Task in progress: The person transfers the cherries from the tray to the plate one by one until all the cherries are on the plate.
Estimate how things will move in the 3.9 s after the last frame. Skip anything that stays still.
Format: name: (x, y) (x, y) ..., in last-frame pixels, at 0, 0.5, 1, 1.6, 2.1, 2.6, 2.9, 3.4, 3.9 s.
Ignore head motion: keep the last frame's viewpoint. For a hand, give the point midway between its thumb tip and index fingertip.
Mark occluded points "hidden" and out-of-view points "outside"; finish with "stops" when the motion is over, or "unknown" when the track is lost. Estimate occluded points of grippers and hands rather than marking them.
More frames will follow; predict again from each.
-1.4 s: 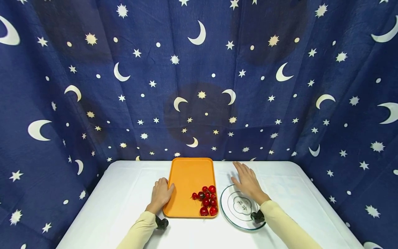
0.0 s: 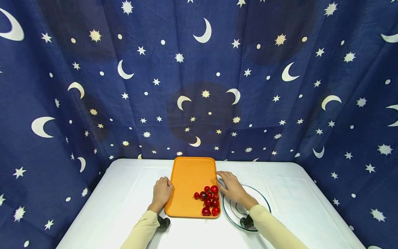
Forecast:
large red cherry: (215, 190) (215, 190) (215, 190) (214, 187) (212, 188) (214, 187) (214, 188) (222, 181) (231, 183)
right hand: (224, 179) (219, 184) (218, 186) (219, 185) (222, 186) (218, 188) (218, 189) (225, 182) (234, 185)

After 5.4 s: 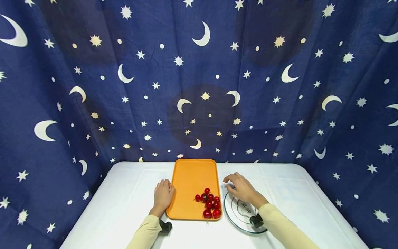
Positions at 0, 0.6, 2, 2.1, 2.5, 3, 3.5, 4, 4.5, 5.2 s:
small red cherry: (198, 198) (198, 198) (198, 198) (198, 198) (198, 197) (197, 196) (201, 187) (210, 179) (220, 180) (228, 187)
right hand: (232, 185) (220, 186) (203, 195) (203, 196) (204, 197) (203, 197) (207, 190) (216, 181) (226, 181) (235, 189)

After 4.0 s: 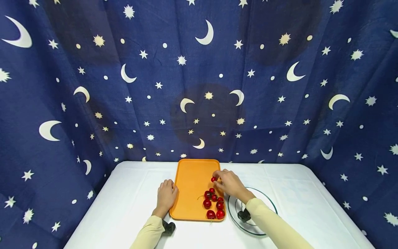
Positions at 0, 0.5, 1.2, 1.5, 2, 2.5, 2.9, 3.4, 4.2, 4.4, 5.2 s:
small red cherry: (213, 180) (224, 181) (232, 188) (233, 190) (244, 203) stops
right hand: (220, 181) (230, 182) (238, 190) (239, 192) (238, 193) (231, 189) (223, 187) (216, 189) (209, 193) (207, 195) (210, 196)

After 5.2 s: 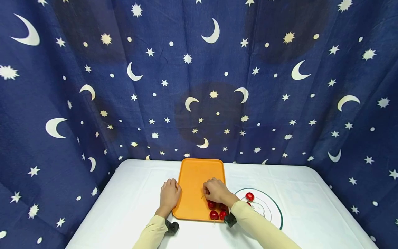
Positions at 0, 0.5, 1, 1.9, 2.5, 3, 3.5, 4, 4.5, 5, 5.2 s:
dark red cherry: hidden hidden hidden hidden hidden hidden (215, 188) (224, 181) (234, 184) (242, 191) (243, 193)
right hand: (213, 196) (213, 196) (213, 198) (211, 197) (210, 194) (212, 192) (219, 184) (230, 177) (240, 178) (245, 185) (245, 188)

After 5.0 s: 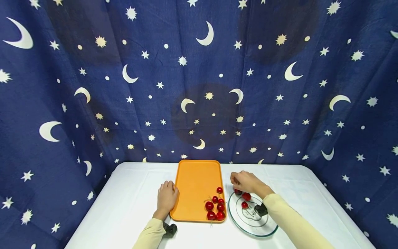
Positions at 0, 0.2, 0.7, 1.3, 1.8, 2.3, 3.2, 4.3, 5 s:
dark red cherry: (238, 191) (240, 193) (241, 197) stops
small red cherry: (220, 190) (220, 190) (220, 190) (220, 190) (220, 190) (219, 190) (220, 188) (231, 183) (235, 186)
right hand: (241, 185) (241, 188) (242, 193) (232, 184) (226, 193) (223, 195) (223, 192) (233, 187) (239, 190)

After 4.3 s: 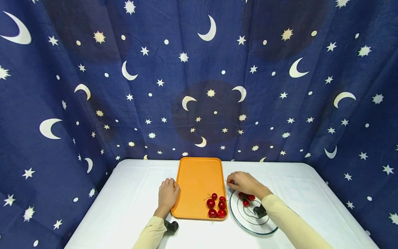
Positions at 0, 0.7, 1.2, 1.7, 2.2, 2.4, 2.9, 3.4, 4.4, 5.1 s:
small red cherry: (232, 182) (236, 185) (237, 190) (238, 196) stops
small red cherry: (214, 196) (214, 196) (214, 196) (214, 196) (214, 196) (214, 196) hidden hidden (217, 192) (224, 180)
right hand: (234, 186) (240, 189) (240, 190) (235, 190) (223, 189) (219, 192) (216, 195) (217, 196) (219, 193) (227, 183)

